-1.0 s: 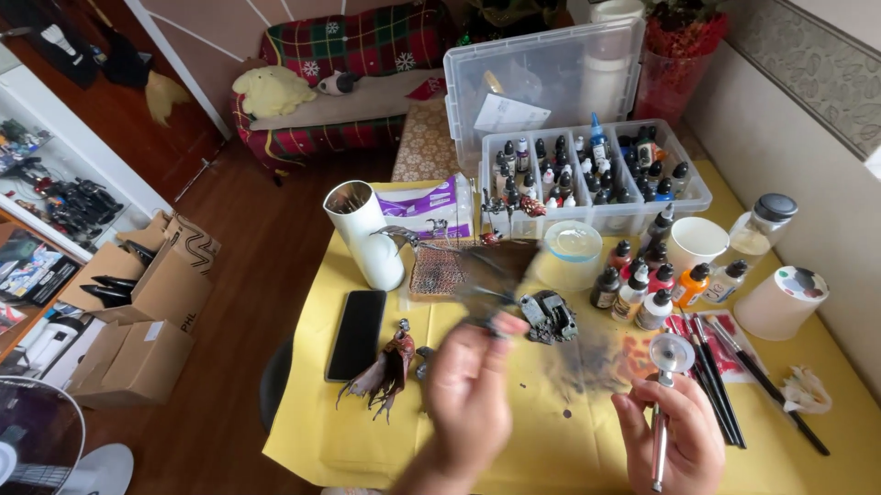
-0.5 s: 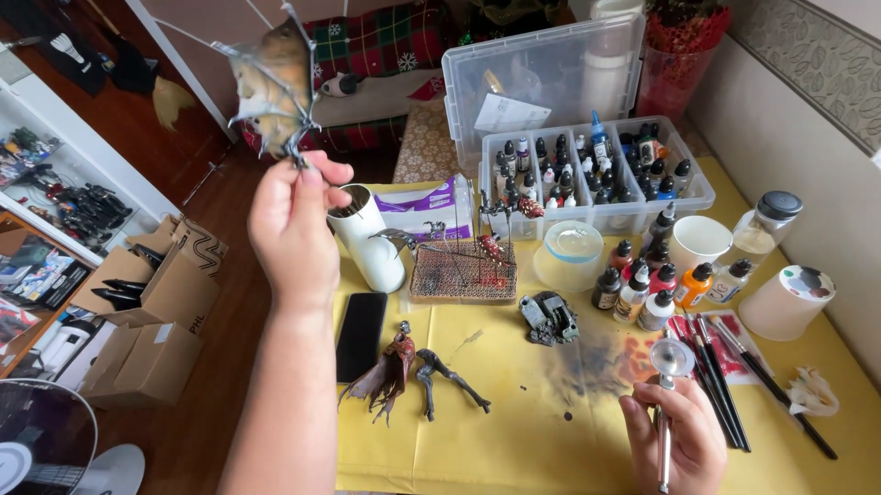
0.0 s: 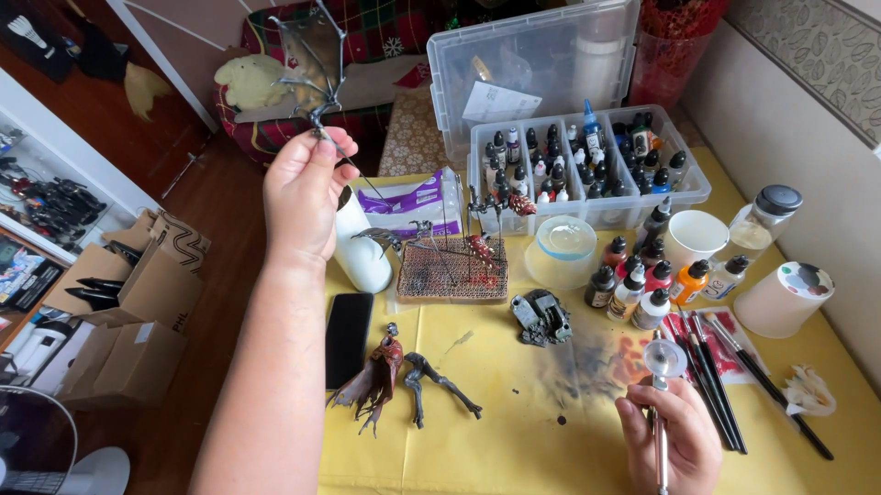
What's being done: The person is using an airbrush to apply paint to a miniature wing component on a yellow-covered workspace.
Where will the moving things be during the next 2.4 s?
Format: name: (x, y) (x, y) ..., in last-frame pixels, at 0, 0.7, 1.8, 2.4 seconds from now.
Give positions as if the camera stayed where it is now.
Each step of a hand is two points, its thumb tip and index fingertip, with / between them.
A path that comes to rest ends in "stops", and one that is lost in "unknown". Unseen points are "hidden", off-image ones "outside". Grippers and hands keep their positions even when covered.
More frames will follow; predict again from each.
miniature bat-like wing on a stick: (315, 69) (242, 55) (350, 225) (424, 269)
left hand: (329, 144)/(343, 137) (273, 114)/(278, 115) (401, 281)/(397, 293) (443, 264)/(435, 248)

